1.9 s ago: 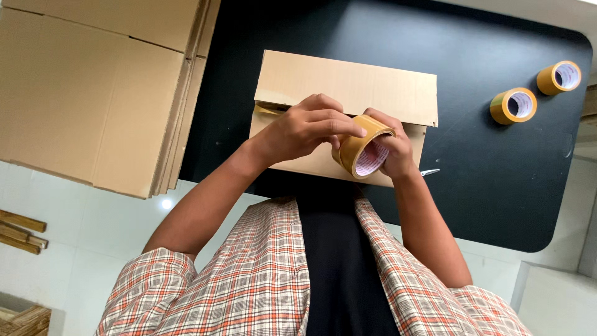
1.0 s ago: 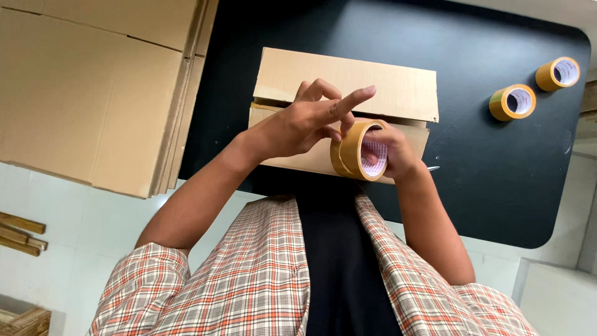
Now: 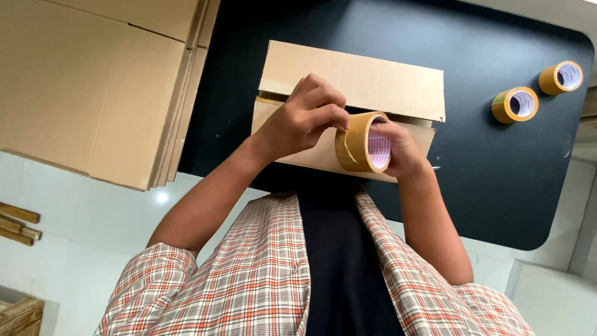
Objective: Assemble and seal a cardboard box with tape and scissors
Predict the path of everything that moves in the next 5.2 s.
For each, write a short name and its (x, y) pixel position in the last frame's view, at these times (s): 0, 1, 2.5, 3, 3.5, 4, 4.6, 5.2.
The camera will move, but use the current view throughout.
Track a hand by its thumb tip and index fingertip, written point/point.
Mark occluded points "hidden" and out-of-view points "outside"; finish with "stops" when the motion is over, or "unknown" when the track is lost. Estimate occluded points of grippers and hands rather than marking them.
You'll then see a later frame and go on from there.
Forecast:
roll of brown packing tape: (364, 142) (371, 124) (339, 105) (334, 105) (336, 105) (333, 105) (358, 105) (353, 110)
left hand: (348, 124)/(345, 126) (334, 119)/(337, 123) (241, 72)/(230, 66) (240, 78)/(229, 75) (269, 97)/(266, 96) (287, 66)/(275, 56) (262, 64)/(263, 64) (265, 76)/(268, 73)
right hand: (369, 127)/(356, 124) (414, 145)/(392, 98) (354, 116)/(357, 97) (343, 102)/(342, 91) (345, 103)/(344, 90) (339, 110)/(341, 95) (381, 107)/(370, 85) (371, 104)/(360, 91)

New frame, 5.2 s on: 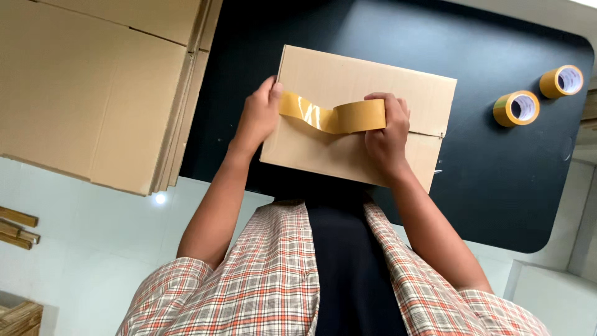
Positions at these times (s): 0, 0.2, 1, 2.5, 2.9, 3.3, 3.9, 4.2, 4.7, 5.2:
cardboard box: (358, 119) (365, 120) (355, 118) (335, 123) (314, 122) stops
roll of brown packing tape: (361, 117) (371, 114) (363, 115) (370, 124) (387, 128) (381, 129) (380, 122) (408, 126) (400, 111) (404, 111)
left hand: (277, 83)/(279, 80) (289, 91)/(278, 67) (329, 84)/(312, 52) (340, 91)/(330, 58) (325, 93)/(326, 61) (345, 94)/(346, 62) (358, 92)/(350, 61) (351, 90)/(349, 59) (370, 72)/(362, 35) (379, 85)/(371, 42)
right hand: (379, 111)/(369, 98) (394, 115)/(385, 102) (380, 121)/(384, 103) (379, 136)/(397, 116) (403, 128)/(417, 124) (407, 136)/(410, 111) (397, 127)/(405, 106) (431, 120)/(432, 109) (431, 113)/(434, 75) (416, 114)/(427, 88)

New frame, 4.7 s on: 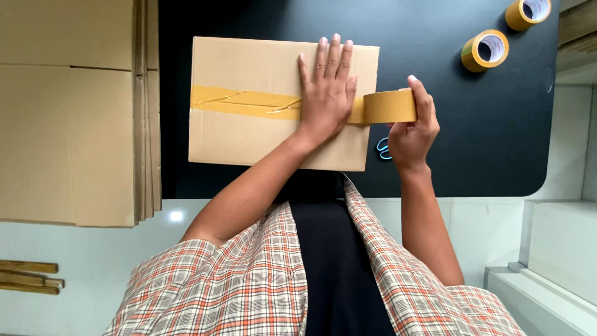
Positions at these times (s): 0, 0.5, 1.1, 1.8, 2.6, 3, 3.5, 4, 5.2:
cardboard box: (283, 104) (283, 104) (283, 104) (309, 107) (356, 127) (363, 126) (352, 125) (355, 117) (321, 91)
roll of brown packing tape: (390, 106) (389, 110) (380, 152) (430, 115) (328, 114) (340, 115) (333, 112) (333, 112) (304, 95)
blue-handled scissors: (384, 148) (384, 148) (384, 148) (384, 148) (384, 148) (384, 148) (384, 148) (378, 181) (371, 149)
left hand: (356, 77)/(350, 42) (365, 89)/(359, 49) (313, 129)/(324, 106) (209, 114)/(220, 134) (281, 93)/(294, 79) (293, 114)/(300, 79) (279, 119)/(308, 75) (285, 106)/(295, 74) (302, 107)/(317, 95)
right hand: (411, 116)/(415, 81) (396, 118)/(406, 95) (373, 155)/(387, 136) (395, 122)/(375, 118) (348, 124)/(351, 126) (357, 118)/(361, 123) (356, 134)/(377, 98) (378, 180)/(383, 184) (379, 170)/(388, 159)

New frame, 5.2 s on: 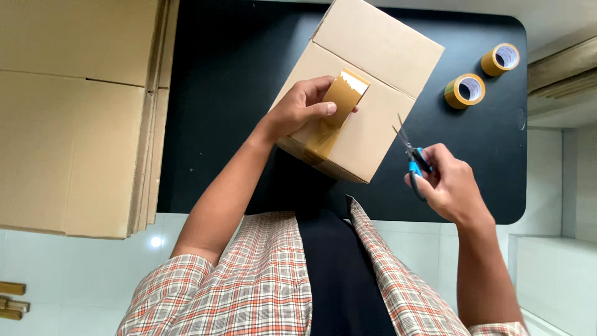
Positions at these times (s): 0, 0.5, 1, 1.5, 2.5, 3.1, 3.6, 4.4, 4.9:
cardboard box: (359, 91) (359, 91) (359, 91) (359, 91) (338, 123) (332, 118) (326, 110) (322, 123) (322, 145)
roll of brown packing tape: (343, 97) (359, 93) (356, 85) (337, 57) (278, 106) (221, 92) (267, 114) (273, 123) (228, 124)
blue-handled scissors: (411, 154) (371, 145) (382, 139) (368, 111) (394, 168) (399, 179) stops
left hand: (338, 109)/(354, 94) (358, 93)/(356, 95) (347, 73)/(351, 80) (320, 62)/(327, 64) (247, 102)/(262, 106) (183, 87)/(204, 93) (240, 108)/(256, 100) (254, 121)/(264, 119) (202, 130)/(213, 116)
right hand: (412, 171)/(422, 159) (377, 153)/(385, 147) (396, 152)/(401, 148) (358, 112)/(348, 125) (397, 155)/(400, 163) (401, 131)/(410, 138) (396, 131)/(404, 104) (347, 128)/(371, 66) (332, 173)/(341, 151)

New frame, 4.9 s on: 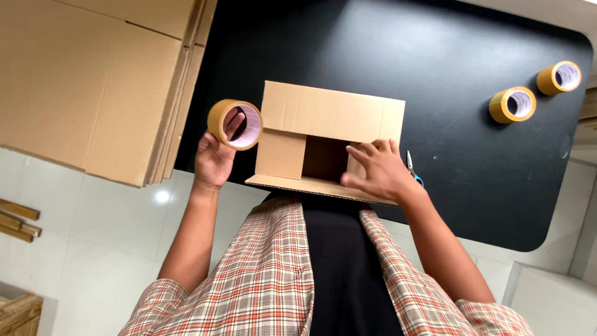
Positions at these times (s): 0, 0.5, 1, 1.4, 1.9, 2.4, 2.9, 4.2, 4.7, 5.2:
roll of brown packing tape: (235, 124) (241, 113) (229, 138) (294, 148) (341, 130) (348, 132) (346, 134) (303, 142) (294, 133) (292, 129)
left hand: (210, 130)/(221, 115) (224, 132)/(235, 130) (221, 153)/(220, 154) (280, 127)/(284, 132) (302, 118)/(309, 116) (322, 141)/(326, 141) (324, 141)/(325, 141) (285, 138)/(263, 119) (258, 131)/(240, 120) (252, 125)/(233, 110)
right hand: (341, 171)/(351, 148) (337, 170)/(349, 121) (336, 175)/(332, 111) (336, 126)/(320, 132) (345, 127)/(341, 119) (357, 120)/(362, 119) (353, 121)/(360, 119) (321, 135)/(314, 126) (314, 137)/(298, 118) (309, 141)/(290, 107)

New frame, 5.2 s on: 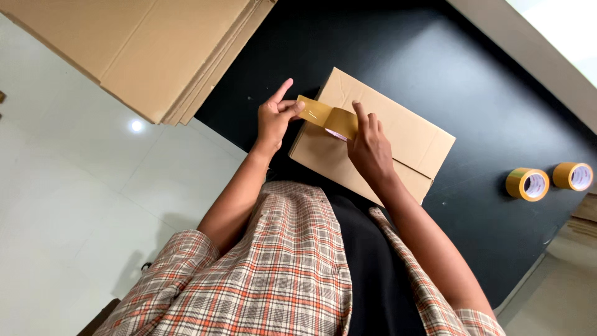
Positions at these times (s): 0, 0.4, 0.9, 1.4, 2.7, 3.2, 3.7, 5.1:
cardboard box: (373, 138) (373, 138) (373, 138) (373, 138) (388, 149) (389, 155) (390, 154) (358, 128)
roll of brown packing tape: (342, 124) (347, 129) (347, 131) (344, 132) (344, 129) (381, 151) (376, 150) (377, 140)
left hand: (303, 104)/(288, 80) (291, 96)/(279, 67) (303, 105)/(292, 85) (311, 113)/(302, 98) (349, 93)/(338, 94) (347, 104)/(333, 100) (357, 121)/(360, 82) (357, 100)/(363, 70)
right hand: (351, 142)/(353, 102) (358, 141)/(344, 111) (363, 140)/(346, 113) (360, 140)/(344, 116) (360, 141)/(365, 122) (391, 167)/(395, 144) (384, 159)/(392, 146) (387, 158)/(400, 132)

